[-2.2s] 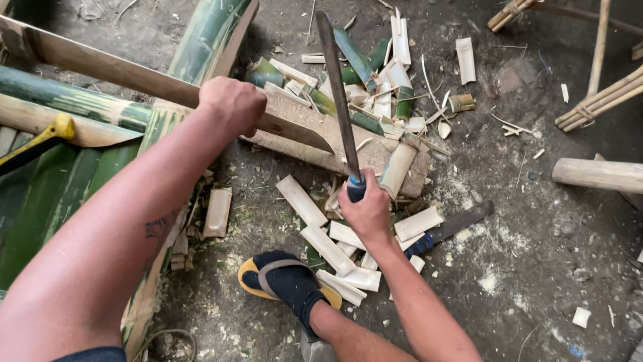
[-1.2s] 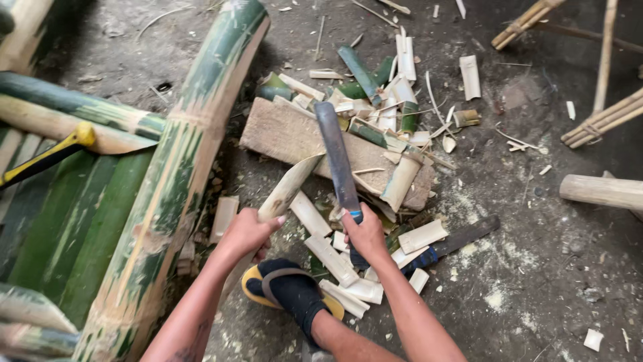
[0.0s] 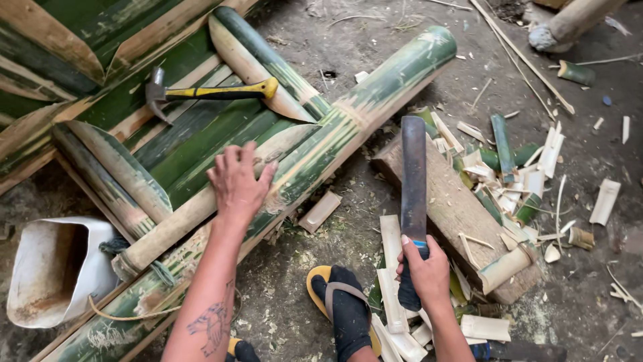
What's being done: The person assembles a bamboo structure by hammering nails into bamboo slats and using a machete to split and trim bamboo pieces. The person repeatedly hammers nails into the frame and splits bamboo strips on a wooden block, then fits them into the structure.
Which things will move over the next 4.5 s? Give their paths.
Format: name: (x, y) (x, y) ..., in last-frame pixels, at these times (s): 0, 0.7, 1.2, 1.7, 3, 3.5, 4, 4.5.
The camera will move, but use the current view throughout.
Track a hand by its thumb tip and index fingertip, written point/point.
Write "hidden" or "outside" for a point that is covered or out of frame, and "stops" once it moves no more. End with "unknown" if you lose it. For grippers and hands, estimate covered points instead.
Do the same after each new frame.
machete with blue-banded black handle: (413, 209) (384, 197) (359, 209) (222, 312) (180, 309) (185, 318) (226, 329) (391, 234)
pointed bamboo slat: (216, 196) (215, 198) (208, 201) (196, 215) (207, 200) (202, 204) (204, 224) (216, 199)
left hand: (270, 165)/(249, 151) (266, 166)/(250, 148) (240, 175)/(232, 143) (169, 258)/(156, 231) (176, 247)/(163, 229) (171, 251)/(161, 227) (171, 250)/(165, 242) (200, 195)/(244, 191)
right hand: (404, 238)/(405, 246) (380, 230)/(383, 236) (365, 258)/(371, 246) outside/(233, 296) outside/(192, 306) outside/(199, 325) outside/(234, 316) (380, 280)/(406, 230)

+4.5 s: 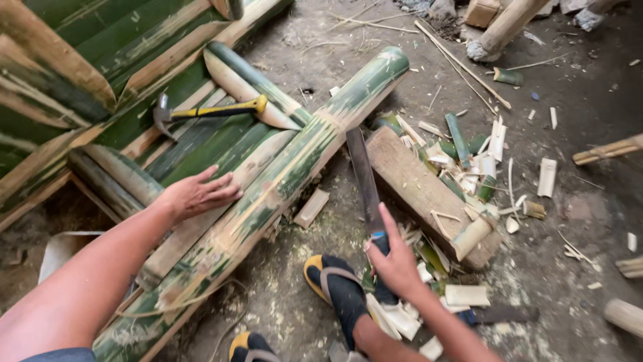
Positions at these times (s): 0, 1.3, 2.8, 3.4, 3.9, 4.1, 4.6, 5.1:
machete with blue-banded black handle: (371, 209) (462, 255) (452, 209) (448, 190) (443, 181) (442, 179) (438, 172) (482, 177)
pointed bamboo slat: (219, 203) (387, 145) (373, 216) (375, 218) (382, 220) (382, 221) (383, 226) (406, 221)
left hand: (204, 201)/(243, 193) (400, 162)/(404, 173) (380, 219)/(387, 198) (382, 223)/(376, 216) (388, 225)/(379, 220) (388, 225)/(380, 221) (385, 230)/(381, 228) (393, 235)/(384, 228)
right hand: (366, 247)/(382, 204) (433, 270)/(468, 263) (430, 241)/(436, 234) (425, 235)/(436, 224) (421, 226)/(434, 216) (420, 224)/(434, 214) (421, 224)/(431, 220) (446, 226)/(461, 220)

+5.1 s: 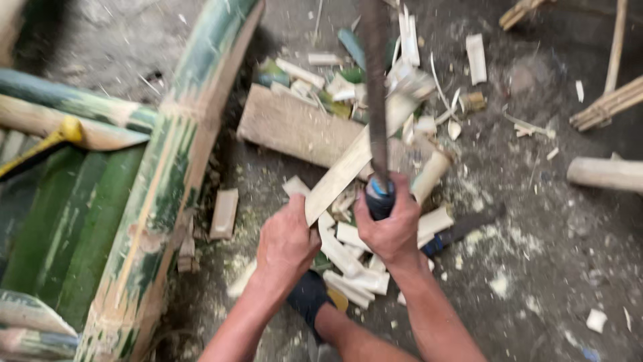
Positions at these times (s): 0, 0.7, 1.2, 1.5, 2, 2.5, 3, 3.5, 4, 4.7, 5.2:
machete with blue-banded black handle: (377, 116) (344, 130) (338, 123) (383, 122) (353, 131) (363, 130) (353, 123) (377, 123) (378, 126) (375, 130) (382, 135)
pointed bamboo slat: (321, 196) (305, 206) (304, 198) (336, 195) (282, 204) (316, 217) (312, 224) (313, 222) (337, 220) (333, 219) (330, 223)
left hand: (311, 221)/(300, 215) (307, 213)/(301, 206) (310, 214)/(302, 199) (308, 223)/(303, 212) (295, 203)/(288, 186) (320, 220)/(308, 213) (337, 206)/(322, 210) (336, 206)/(322, 211) (358, 209)/(335, 201) (355, 216)/(327, 208) (346, 221)/(325, 210)
right hand: (356, 194)/(372, 178) (339, 186)/(354, 177) (337, 186)/(351, 175) (360, 197)/(376, 188) (343, 202)/(353, 197) (350, 200)/(361, 193) (344, 199)/(358, 188) (347, 204)/(363, 196) (351, 205)/(370, 197) (361, 213)/(377, 200) (362, 212)/(374, 202)

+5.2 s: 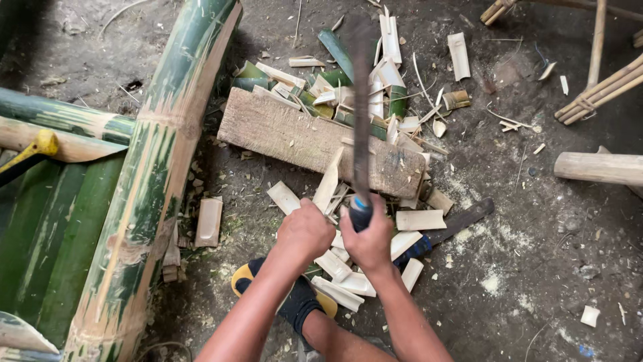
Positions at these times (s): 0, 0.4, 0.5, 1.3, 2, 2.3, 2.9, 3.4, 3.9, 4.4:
machete with blue-banded black handle: (361, 131) (345, 136) (404, 128) (346, 148) (340, 165) (326, 171) (316, 185) (331, 164) stops
pointed bamboo slat: (311, 221) (312, 217) (311, 219) (308, 221) (282, 229) (228, 195) (230, 192) (179, 206) (63, 248) (87, 237)
left hand: (327, 219)/(306, 208) (321, 220)/(306, 209) (319, 224)/(305, 214) (313, 227)/(303, 217) (300, 219)/(288, 209) (260, 184)/(255, 190) (271, 181)/(259, 186) (180, 193)/(181, 192) (82, 302)/(97, 296) (79, 316)/(63, 317)
right hand: (343, 209)/(355, 199) (337, 204)/(349, 194) (351, 208)/(362, 199) (338, 212)/(349, 208) (332, 206)/(338, 205) (332, 209)/(341, 212) (334, 218)/(339, 215) (276, 226)/(285, 201) (101, 189)/(53, 203) (91, 225)/(75, 208)

